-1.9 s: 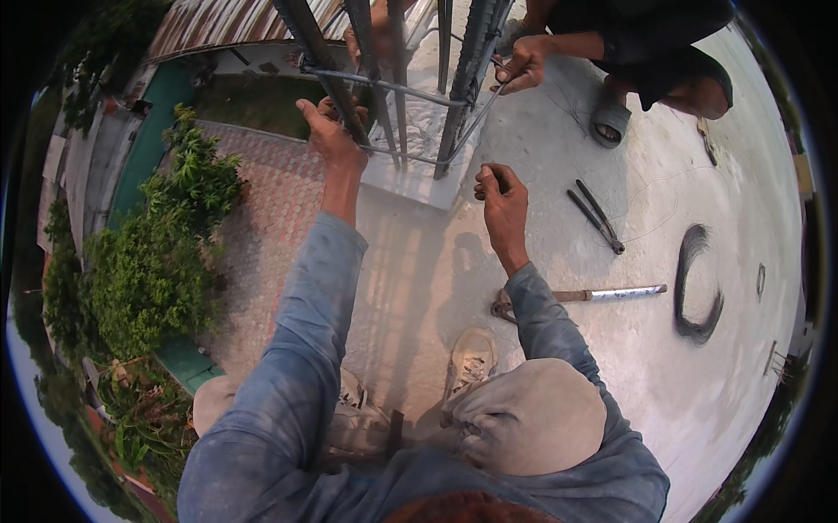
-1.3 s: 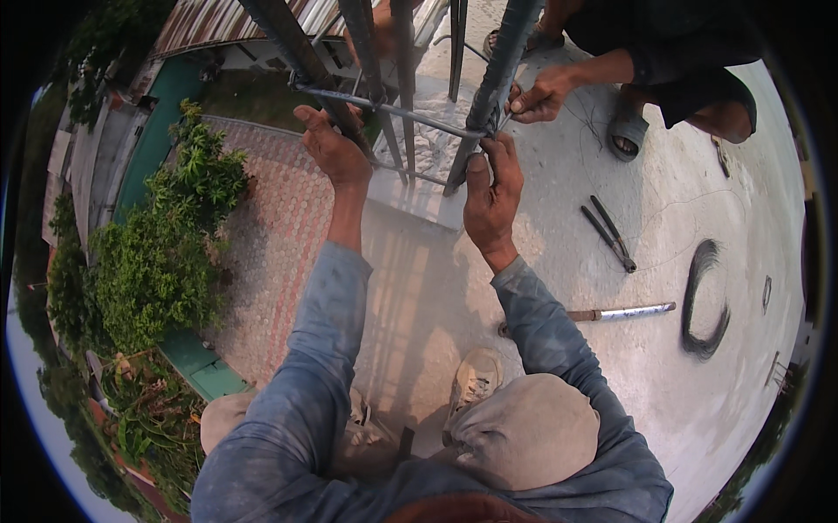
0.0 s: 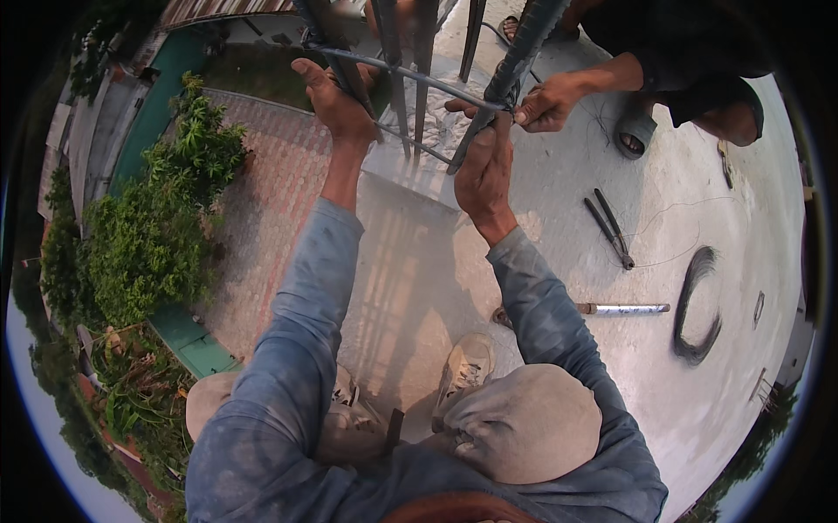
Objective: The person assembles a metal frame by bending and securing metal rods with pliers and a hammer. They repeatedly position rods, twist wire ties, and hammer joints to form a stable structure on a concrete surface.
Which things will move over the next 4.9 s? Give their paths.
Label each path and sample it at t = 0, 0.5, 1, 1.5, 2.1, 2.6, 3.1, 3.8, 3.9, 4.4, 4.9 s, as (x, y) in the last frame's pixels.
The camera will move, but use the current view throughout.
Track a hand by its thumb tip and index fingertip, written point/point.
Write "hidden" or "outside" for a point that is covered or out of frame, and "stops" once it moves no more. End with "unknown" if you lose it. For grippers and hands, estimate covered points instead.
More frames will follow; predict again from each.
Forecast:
rectangular rebar stirrup: (429, 133) (440, 139) (437, 136) (436, 138) (441, 130) (433, 108) (433, 108) (433, 108) (433, 108) (433, 108) (412, 105)
left hand: (286, 69)/(363, 83) (292, 69)/(359, 73) (309, 73)/(369, 89) (316, 73)/(365, 84) (311, 75)/(351, 75) (254, 98)/(287, 68) (215, 121)/(238, 103) (233, 107)/(261, 95) (242, 103)/(270, 93) (277, 88)/(308, 78) (302, 63)/(339, 54)
right hand: (482, 127)/(472, 112) (536, 172)/(527, 162) (531, 215)/(523, 212) (369, 205)/(363, 195) (463, 230)/(460, 218) (506, 223)/(504, 214) (513, 233)/(509, 225) (509, 234)/(505, 224) (509, 234)/(505, 224) (511, 231)/(508, 222) (518, 243)/(514, 234)

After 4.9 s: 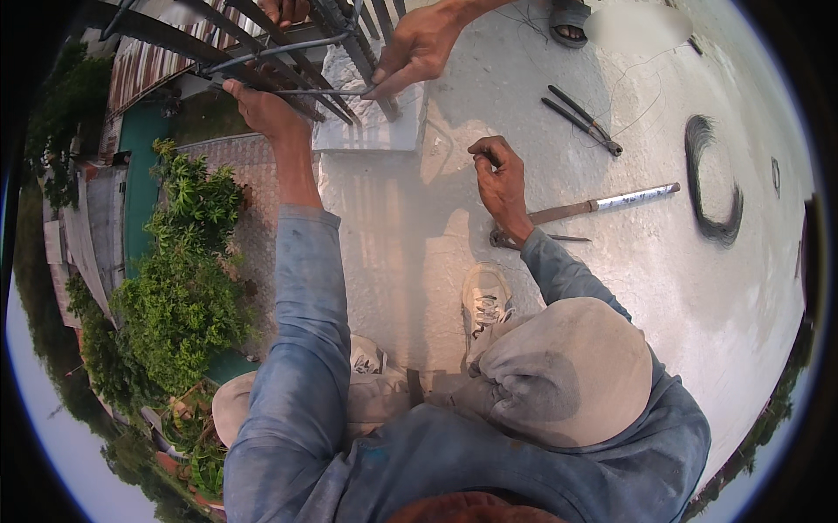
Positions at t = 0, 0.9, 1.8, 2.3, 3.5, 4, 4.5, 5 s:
long-handled steel pincers: (547, 238) (547, 238) (523, 240) (551, 253) (559, 208) (520, 205) stops
thin tie wire strand: hidden hidden (573, 308) (642, 258) (680, 197) (435, 189) (352, 137) (313, 113)
left hand: (220, 86)/(252, 65) (508, 152)/(509, 152) (569, 280)/(586, 261) (594, 252)/(602, 212) (579, 198)/(581, 178) (423, 192)/(423, 184) (250, 87)/(257, 61) (274, 69)/(283, 50)
right hand: (483, 160)/(475, 153) (594, 128)/(606, 104) (587, 293)/(597, 280) (669, 269)/(666, 261) (741, 251)/(735, 231) (458, 225)/(447, 185) (353, 148)/(347, 155) (312, 124)/(307, 123)

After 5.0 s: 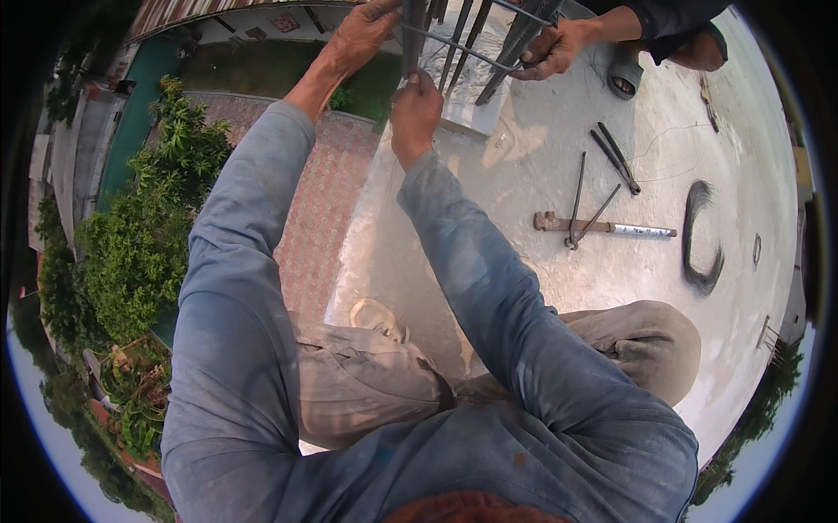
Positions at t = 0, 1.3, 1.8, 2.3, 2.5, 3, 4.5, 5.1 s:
thin tie wire strand: (415, 68) (371, 41) (380, 49) (397, 51) (387, 40) (358, 28) (403, 28) (415, 25)
left hand: (400, 13)/(409, 1) (337, 28)/(347, 34) (365, 46)/(381, 48) (397, 51)/(400, 57) (387, 32)/(391, 41) (384, 37)/(390, 38) (400, 13)/(410, 29) (410, 19)/(432, 33)
right hand: (412, 78)/(402, 76) (413, 52)/(399, 57) (395, 52)/(395, 62) (405, 52)/(405, 62) (388, 43)/(379, 48) (367, 28)/(350, 33) (420, 38)/(421, 24) (439, 1)/(437, 12)

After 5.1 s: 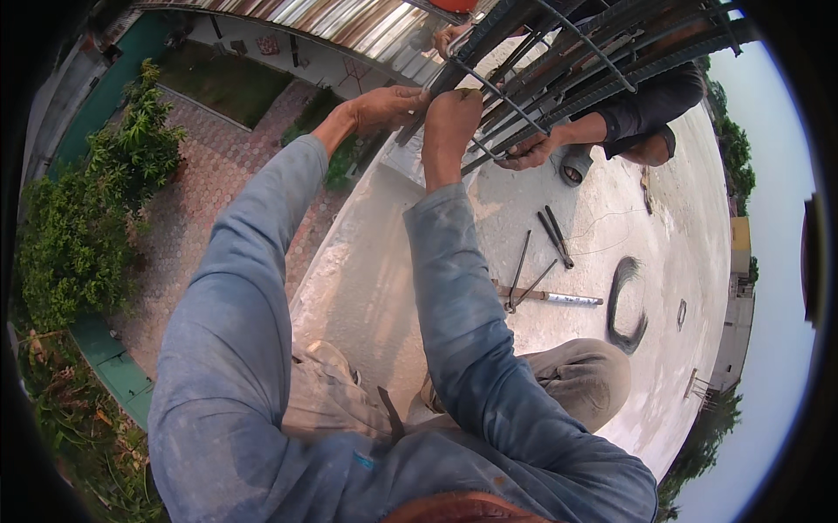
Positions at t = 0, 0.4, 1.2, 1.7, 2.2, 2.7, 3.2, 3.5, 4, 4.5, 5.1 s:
long-handled steel pincers: (522, 277) (522, 277) (522, 277) (522, 277) (522, 277) (522, 277) (522, 277) (522, 277) (522, 280) (545, 282) (571, 256)
thin tie wire strand: (429, 99) (434, 104) (411, 99) (409, 98) (412, 120) (408, 106) (409, 100) (405, 108) (403, 91) (405, 92) (411, 101)
left hand: (428, 93)/(437, 109) (429, 95)/(435, 109) (410, 90)/(411, 96) (409, 96)/(404, 98) (410, 121)/(404, 118) (404, 110)/(404, 106) (405, 99)/(395, 98) (419, 110)/(405, 109) (397, 89)/(405, 97) (407, 103)/(400, 91) (407, 97)/(408, 107)
right hand: (460, 87)/(451, 93) (471, 79)/(461, 68) (450, 109)/(441, 109) (409, 105)/(405, 105) (412, 130)/(402, 109) (413, 109)/(402, 110) (423, 116)/(416, 122) (393, 117)/(376, 115) (539, 265)/(545, 274) (539, 290)/(545, 292) (594, 287)/(585, 275)

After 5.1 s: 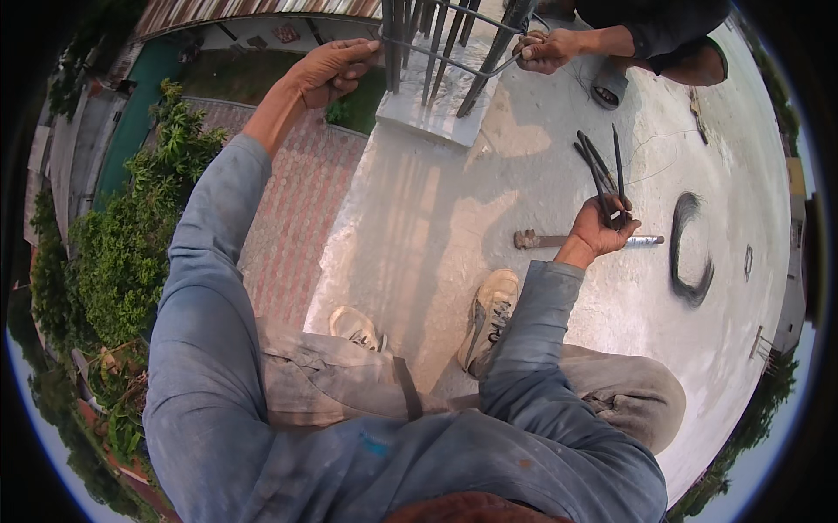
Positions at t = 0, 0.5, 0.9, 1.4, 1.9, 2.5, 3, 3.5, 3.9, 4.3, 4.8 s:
long-handled steel pincers: (611, 190) (372, 218) (357, 122) (377, 124) (349, 109) (347, 104) (336, 100) (346, 94) (407, 109) (373, 102) (366, 108)
thin tie wire strand: (378, 46) (373, 49) (376, 55) (376, 55) (340, 84) hidden hidden hidden hidden hidden hidden
left hand: (371, 43)/(379, 53) (371, 50)/(370, 55) (371, 55)/(365, 50) (373, 58)/(368, 53) (341, 87)/(336, 88) (298, 118)/(312, 113) (314, 121)/(323, 149) (339, 147)/(325, 151) (441, 168)/(442, 176) (391, 174)/(385, 170) (376, 183)/(373, 182)
right hand: (645, 227)/(632, 213) (374, 168)/(362, 175) (356, 94)/(351, 89) (368, 93)/(375, 84) (348, 73)/(346, 73) (351, 74)/(350, 76) (376, 59)/(337, 64) (337, 68)/(335, 85) (378, 75)/(385, 97) (350, 88)/(368, 107) (371, 80)/(347, 102)

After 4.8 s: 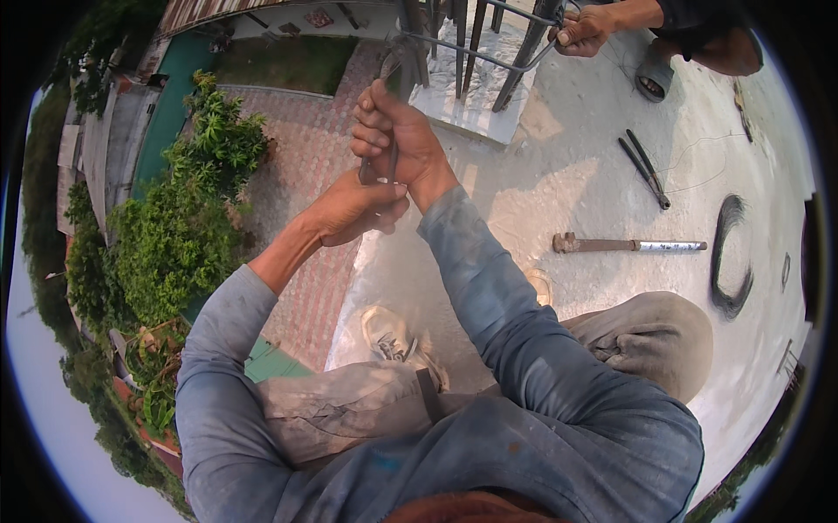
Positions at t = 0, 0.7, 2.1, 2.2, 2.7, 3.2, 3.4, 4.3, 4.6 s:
long-handled steel pincers: (386, 111) (386, 102) (363, 106) (351, 112) (358, 117) (460, 178) (544, 197) (654, 251) (654, 251)
thin tie wire strand: hidden hidden hidden hidden hidden (482, 220) (519, 198) (581, 78) (532, 58)
left hand: (403, 190)/(401, 187) (405, 170)/(392, 178) (369, 156)/(352, 154) (370, 162)/(359, 166) (387, 168)/(358, 148) (455, 101)/(453, 95) (524, 133)/(523, 130) (469, 81)/(473, 65) (490, 82)/(496, 49)
right hand: (390, 79)/(366, 104) (393, 62)/(359, 99) (352, 63)/(354, 91) (363, 59)/(356, 93) (379, 60)/(360, 83) (449, 139)/(429, 140) (535, 173)/(517, 165) (601, 119)/(586, 107) (558, 60)/(547, 57)

